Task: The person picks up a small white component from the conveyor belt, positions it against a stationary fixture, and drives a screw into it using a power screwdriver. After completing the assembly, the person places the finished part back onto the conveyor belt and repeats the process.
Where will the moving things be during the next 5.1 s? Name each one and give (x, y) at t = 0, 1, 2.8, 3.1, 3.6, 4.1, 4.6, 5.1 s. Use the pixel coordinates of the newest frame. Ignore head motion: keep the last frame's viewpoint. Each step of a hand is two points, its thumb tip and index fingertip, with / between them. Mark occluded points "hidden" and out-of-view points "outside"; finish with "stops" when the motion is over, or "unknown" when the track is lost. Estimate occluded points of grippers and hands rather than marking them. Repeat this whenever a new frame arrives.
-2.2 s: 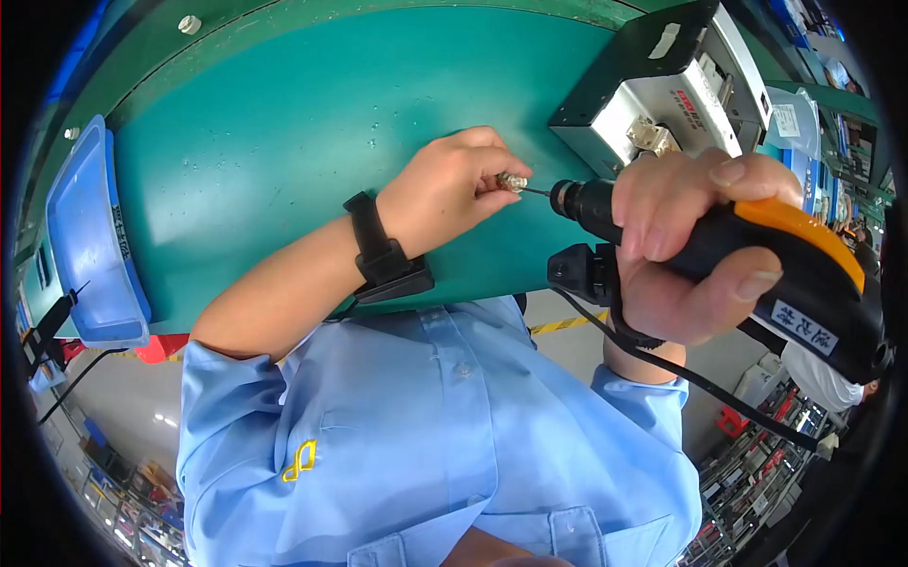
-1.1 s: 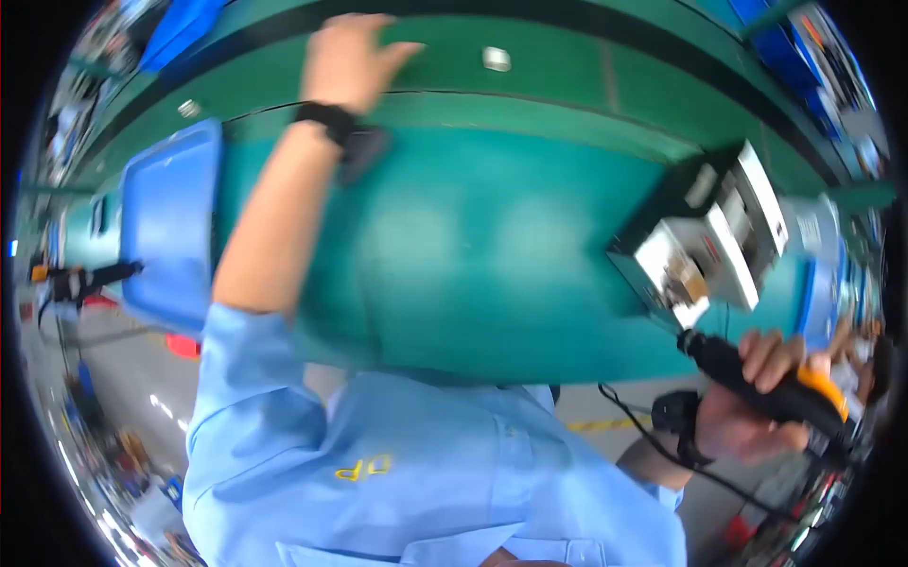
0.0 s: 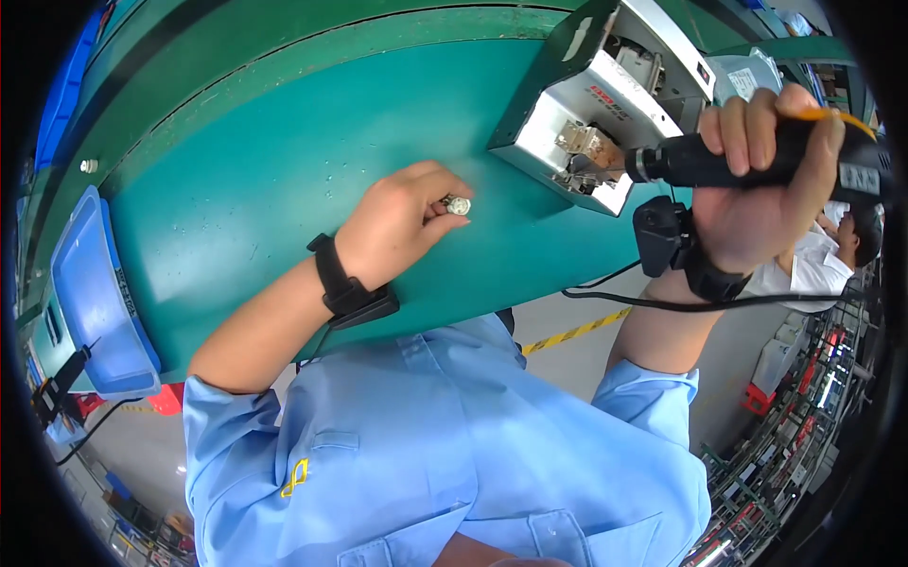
black and orange power screwdriver: (759, 156) (653, 201) (700, 190) (627, 212) (578, 235) (770, 286) (795, 278) (797, 180)
small white component: (457, 206) (442, 203) (458, 202) (458, 204) (461, 201) outside stops
small white component: (89, 166) (89, 166) (89, 166) (89, 166) (89, 166) (89, 166) (281, 112) (443, 207)
left hand: (455, 217)/(460, 194) (465, 218)/(467, 195) (459, 221)/(466, 196) (467, 222)/(474, 198) (470, 217)/(473, 198) (290, 6)/outside (306, 120)/(306, 100) (437, 208)/(441, 197)
right hand: (846, 145)/(787, 86) (788, 295)/(659, 100) (821, 198)/(718, 91) (742, 225)/(599, 93) (591, 302)/(547, 125) (838, 369)/(828, 248) (862, 396)/(871, 247) (872, 189)/(800, 91)

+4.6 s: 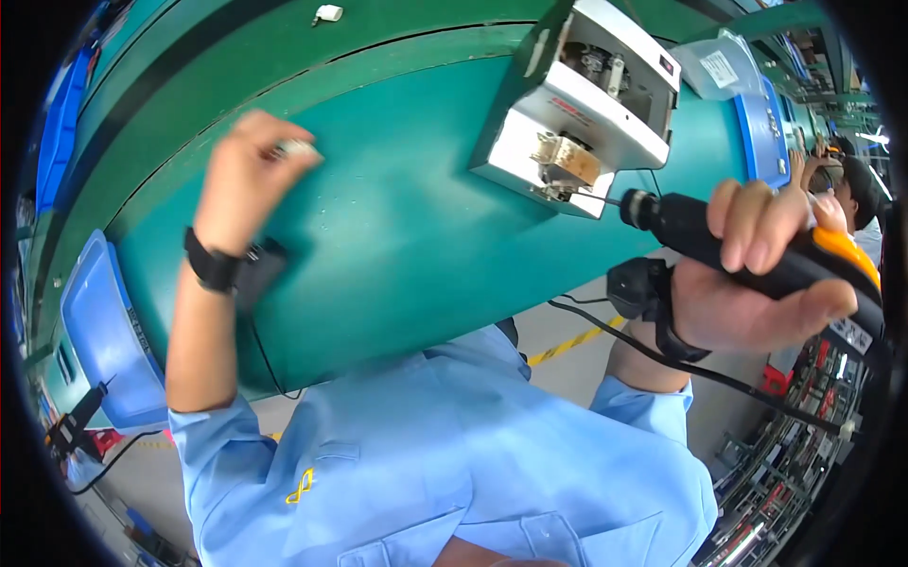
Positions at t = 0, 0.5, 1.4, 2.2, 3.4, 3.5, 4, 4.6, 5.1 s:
black and orange power screwdriver: (759, 252) (747, 166) (671, 175) (582, 243) (758, 272) (750, 268) (745, 259) (719, 295) (690, 336)
small white component: (294, 149) (442, 226) (441, 222) (454, 228) hidden hidden hidden hidden hidden
left hand: (311, 154)/(310, 135) (436, 228)/(439, 218) (454, 234)/(455, 216) (469, 239)/(469, 218) (488, 228)/(493, 195) (504, 224)/(515, 193) (503, 217)/(511, 190) (504, 236)/(506, 219) (502, 269)/(508, 239)
right hand: (845, 348)/(830, 211) (822, 158)/(744, 85) (791, 191)/(678, 90) (645, 238)/(532, 118) (850, 373)/(835, 237) (850, 375)/(834, 233) (838, 367)/(809, 210) (823, 438)/(832, 271) (774, 479)/(778, 320)

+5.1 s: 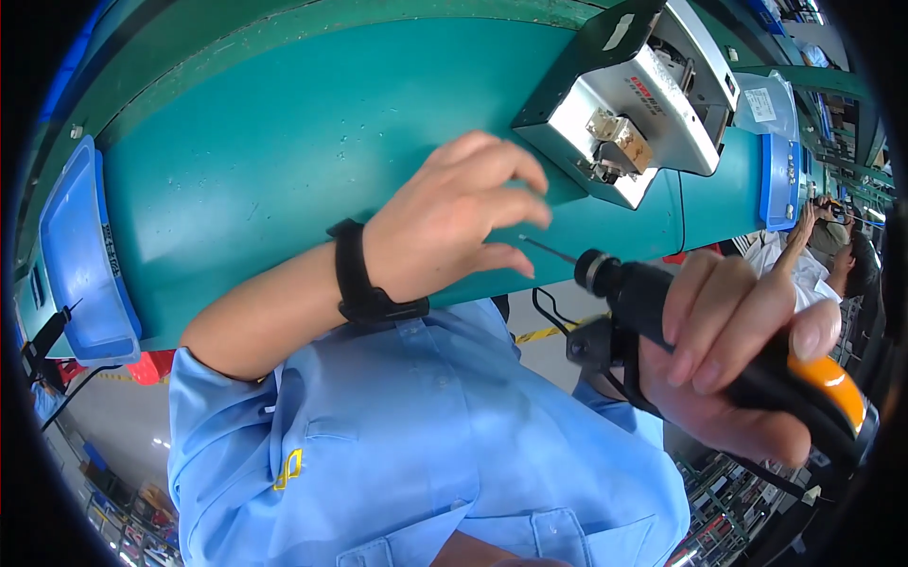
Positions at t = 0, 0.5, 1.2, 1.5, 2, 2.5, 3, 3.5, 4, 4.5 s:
black and orange power screwdriver: (731, 340) (673, 241) (645, 218) (643, 238) (748, 286) (720, 247) (727, 261) (801, 253) (805, 184) (727, 226)
small white component: hidden (488, 187) (506, 189) (514, 186) (521, 164) outside stops
small white component: (77, 132) (77, 132) (77, 132) (77, 132) (77, 132) (77, 132) hidden (474, 192) stops
left hand: (521, 244)/(537, 213) (481, 205)/(490, 182) (493, 208)/(498, 186) (494, 208)/(499, 186) (487, 179)/(488, 160) outside (242, 40)/(240, 33) (467, 217)/(471, 195) (464, 210)/(475, 188) (478, 208)/(483, 181)
right hand: (781, 484)/(815, 336) (758, 357)/(707, 175) (710, 317)/(634, 148) (708, 321)/(643, 149) (817, 404)/(824, 243) (771, 324)/(750, 175) (780, 353)/(758, 188) (869, 296)/(844, 199) (868, 197)/(822, 126) (821, 321)/(748, 157)

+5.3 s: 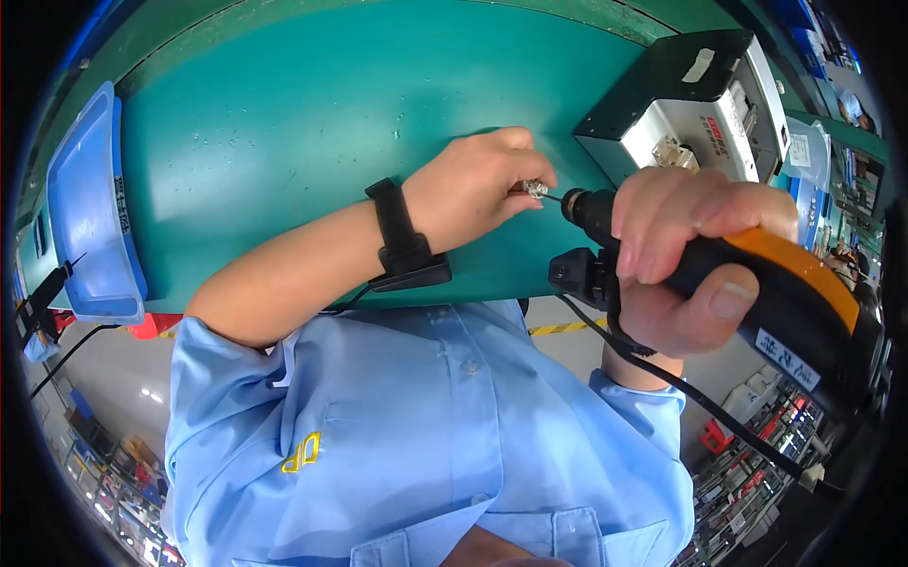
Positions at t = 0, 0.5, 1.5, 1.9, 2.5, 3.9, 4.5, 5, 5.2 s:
black and orange power screwdriver: (724, 269) (815, 309) (753, 267) (726, 261) (819, 362) (790, 332) (830, 346) (850, 273) (850, 241)
small white component: (535, 187) (557, 195) (548, 191) (539, 191) (548, 48) (824, 87) stops
small white component: hidden hidden hidden hidden hidden outside (528, 192) (546, 198) (542, 194)
left hand: (530, 206)/(543, 187) (525, 201)/(519, 182) (526, 199)/(544, 185) (528, 202)/(546, 188) (506, 82)/(505, 69) outside (502, 191)/(518, 179) (508, 193)/(533, 183) (513, 201)/(539, 182)
right hand: (786, 386)/(745, 195) (851, 412)/(873, 310) (817, 366)/(786, 226) (778, 311)/(708, 175) (828, 459)/(855, 341) (791, 335)/(779, 272) (848, 435)/(877, 314) unknown

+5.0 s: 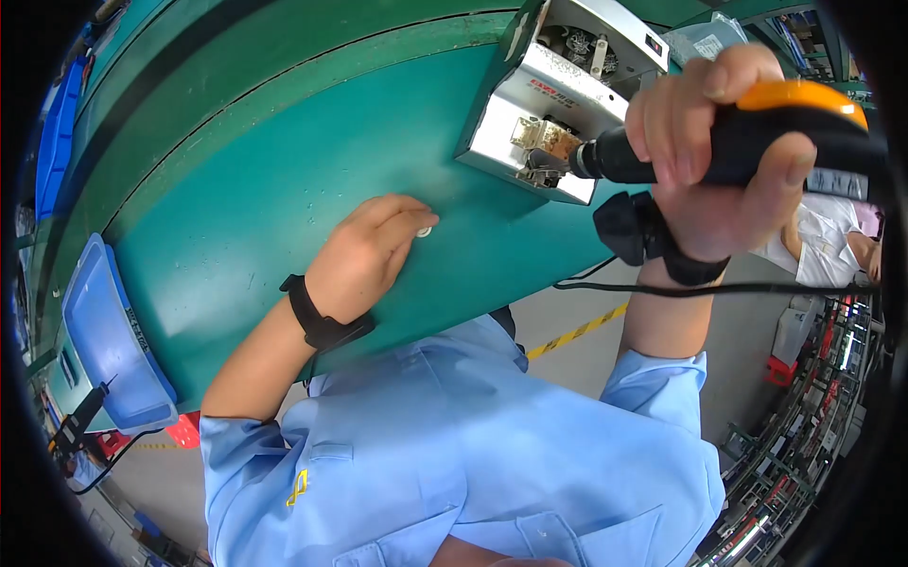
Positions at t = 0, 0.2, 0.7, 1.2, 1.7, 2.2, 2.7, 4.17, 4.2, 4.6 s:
black and orange power screwdriver: (724, 146) (711, 113) (591, 228) (457, 259) (674, 229) (727, 174) (667, 148) (711, 302) (706, 295) (590, 216)
small white component: (424, 230) (423, 227) (417, 227) (420, 233) (417, 227) (421, 231) (415, 232) (340, 110) (317, 85) (244, 12)
left hand: (417, 234)/(432, 218) (423, 239)/(435, 216) (434, 240)/(436, 215) (441, 245)/(441, 222) (437, 239)/(435, 220) (434, 248)/(437, 225) (429, 243)/(436, 223) (381, 113)/(372, 103) (367, 89)/(358, 79) (165, 78)/(152, 77)
right hand: (827, 159)/(716, 75) (805, 103)/(699, 50) (759, 328)/(597, 142) (492, 317)/(430, 142) (814, 374)/(723, 149) (834, 215)/(754, 92) (804, 131)/(688, 49) (816, 409)/(800, 264) (804, 399)/(779, 257) (695, 243)/(683, 163)

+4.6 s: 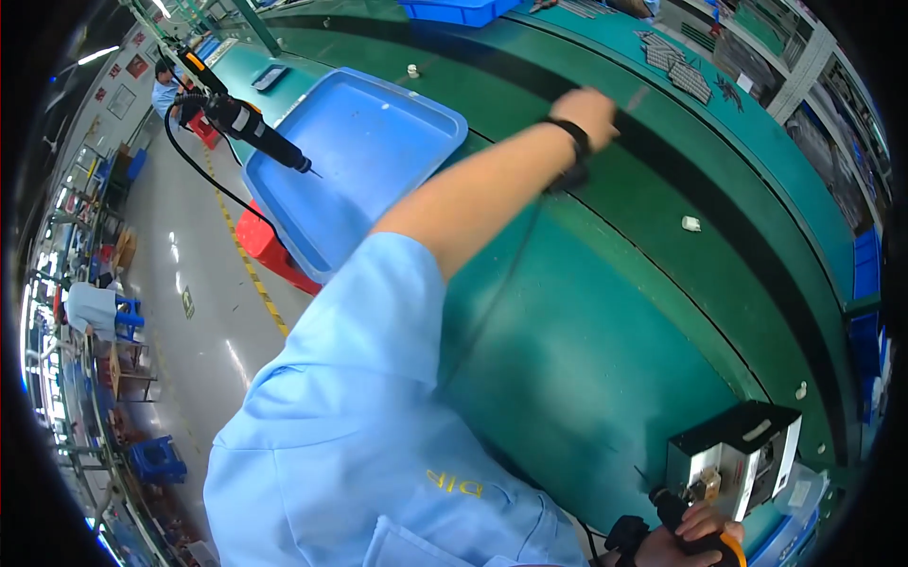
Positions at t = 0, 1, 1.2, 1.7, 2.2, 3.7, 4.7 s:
black and orange power screwdriver: (698, 527) (691, 508) (712, 553) (746, 550) (773, 508) (705, 524) (695, 562)
small white component: (413, 71) (554, 86) (674, 300) (620, 445) (624, 443) (631, 457) hidden
left hand: (609, 134)/(601, 114) (551, 89)/(548, 88) (652, 295)/(666, 285) (610, 452)/(635, 448) (614, 454)/(631, 443) (620, 465)/(633, 455) (617, 487)/(632, 479)
right hand: (714, 563)/(740, 536) (697, 521)/(706, 494) outside/(733, 539) outside/(777, 532) (804, 524)/(800, 493) outside/(733, 517) outside

